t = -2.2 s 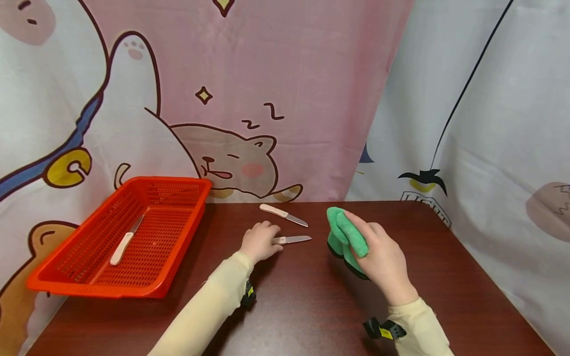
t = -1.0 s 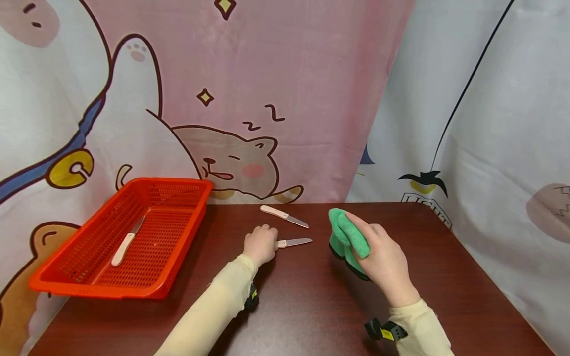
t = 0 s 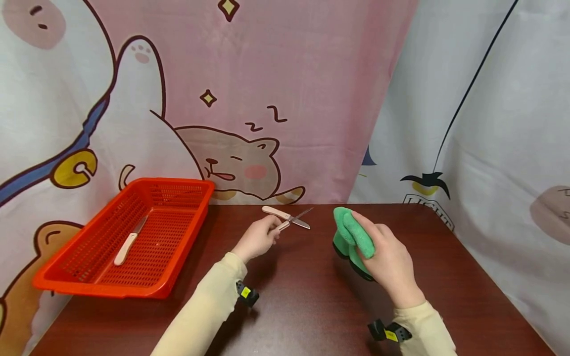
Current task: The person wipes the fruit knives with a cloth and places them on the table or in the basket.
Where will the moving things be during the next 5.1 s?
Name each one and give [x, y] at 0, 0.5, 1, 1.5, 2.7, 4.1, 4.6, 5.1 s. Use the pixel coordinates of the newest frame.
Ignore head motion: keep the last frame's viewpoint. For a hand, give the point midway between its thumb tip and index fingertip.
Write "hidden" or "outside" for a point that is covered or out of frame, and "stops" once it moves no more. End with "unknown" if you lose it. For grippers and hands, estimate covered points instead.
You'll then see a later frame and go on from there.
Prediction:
fruit knife with cream handle: [288, 223] [286, 221] [289, 231] [292, 240] [290, 245] [289, 242] stops
green cloth: [351, 238] [348, 237] [334, 242] [316, 250] [315, 246] [336, 234] [335, 234] [315, 244]
left hand: [286, 232] [289, 230] [294, 239] [298, 248] [295, 255] [294, 253] [293, 250] [292, 248]
right hand: [361, 231] [358, 230] [343, 238] [326, 250] [325, 244] [345, 230] [343, 229] [325, 244]

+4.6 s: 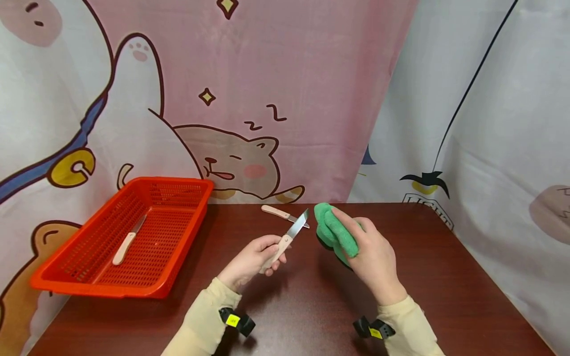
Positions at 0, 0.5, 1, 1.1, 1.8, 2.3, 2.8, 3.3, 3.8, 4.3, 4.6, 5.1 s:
green cloth: [335, 233] [314, 244] [308, 250] [308, 249] [322, 243] [329, 238] [337, 234] [340, 233] [327, 239] [312, 245] [307, 248] [306, 252]
right hand: [343, 228] [324, 243] [319, 249] [319, 249] [330, 240] [337, 235] [346, 230] [348, 227] [333, 237] [322, 245] [317, 249] [317, 250]

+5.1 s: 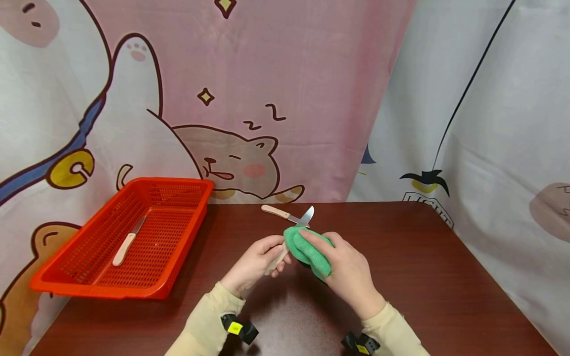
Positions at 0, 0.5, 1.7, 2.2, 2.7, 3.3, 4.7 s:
fruit knife with cream handle: [285, 247] [288, 246] [294, 245] [294, 245] [295, 246] [285, 235] [276, 222]
green cloth: [306, 251] [310, 247] [327, 239] [331, 237] [338, 235] [338, 235] [321, 237]
left hand: [296, 250] [297, 250] [300, 255] [300, 256] [299, 255] [291, 244] [271, 226]
right hand: [317, 249] [321, 246] [335, 236] [340, 234] [347, 228] [348, 229] [329, 234]

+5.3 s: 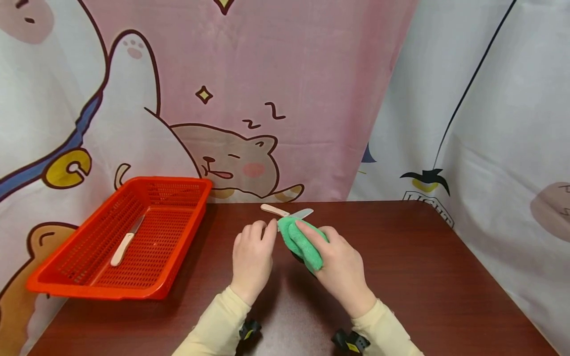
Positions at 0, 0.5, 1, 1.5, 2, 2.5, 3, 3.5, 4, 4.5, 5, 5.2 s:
green cloth: [300, 242] [301, 242] [313, 236] [322, 232] [326, 231] [334, 228] [319, 235] [307, 240] [307, 241] [310, 239] [320, 235] [323, 233]
right hand: [310, 241] [310, 240] [320, 234] [331, 229] [335, 227] [343, 223] [327, 231] [314, 239] [314, 239] [319, 237] [329, 231] [331, 230]

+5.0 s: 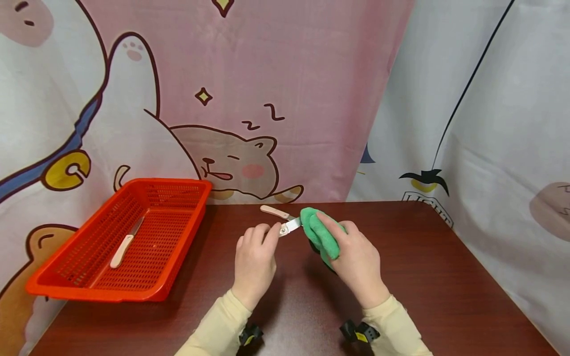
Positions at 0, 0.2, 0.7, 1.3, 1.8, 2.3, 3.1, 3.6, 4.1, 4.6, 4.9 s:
green cloth: [320, 235] [322, 233] [327, 232] [337, 229] [323, 236] [319, 236] [305, 242] [316, 237] [325, 233] [336, 232] [338, 231]
right hand: [329, 232] [331, 230] [336, 228] [347, 223] [331, 229] [326, 233] [313, 241] [324, 234] [334, 229] [345, 224] [348, 224]

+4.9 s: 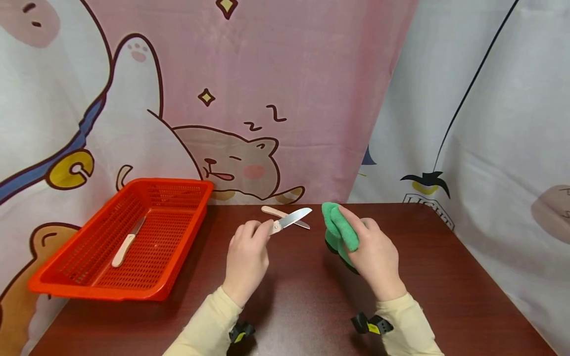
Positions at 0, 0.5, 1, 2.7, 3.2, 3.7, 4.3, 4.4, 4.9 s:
fruit knife with cream handle: [277, 225] [253, 204] [205, 186] hidden hidden hidden [149, 236] stops
green cloth: [339, 232] [343, 234] [358, 238] [365, 247] stops
left hand: [274, 229] [250, 208] [203, 191] unknown
right hand: [349, 225] [352, 226] [367, 230] [374, 238] stops

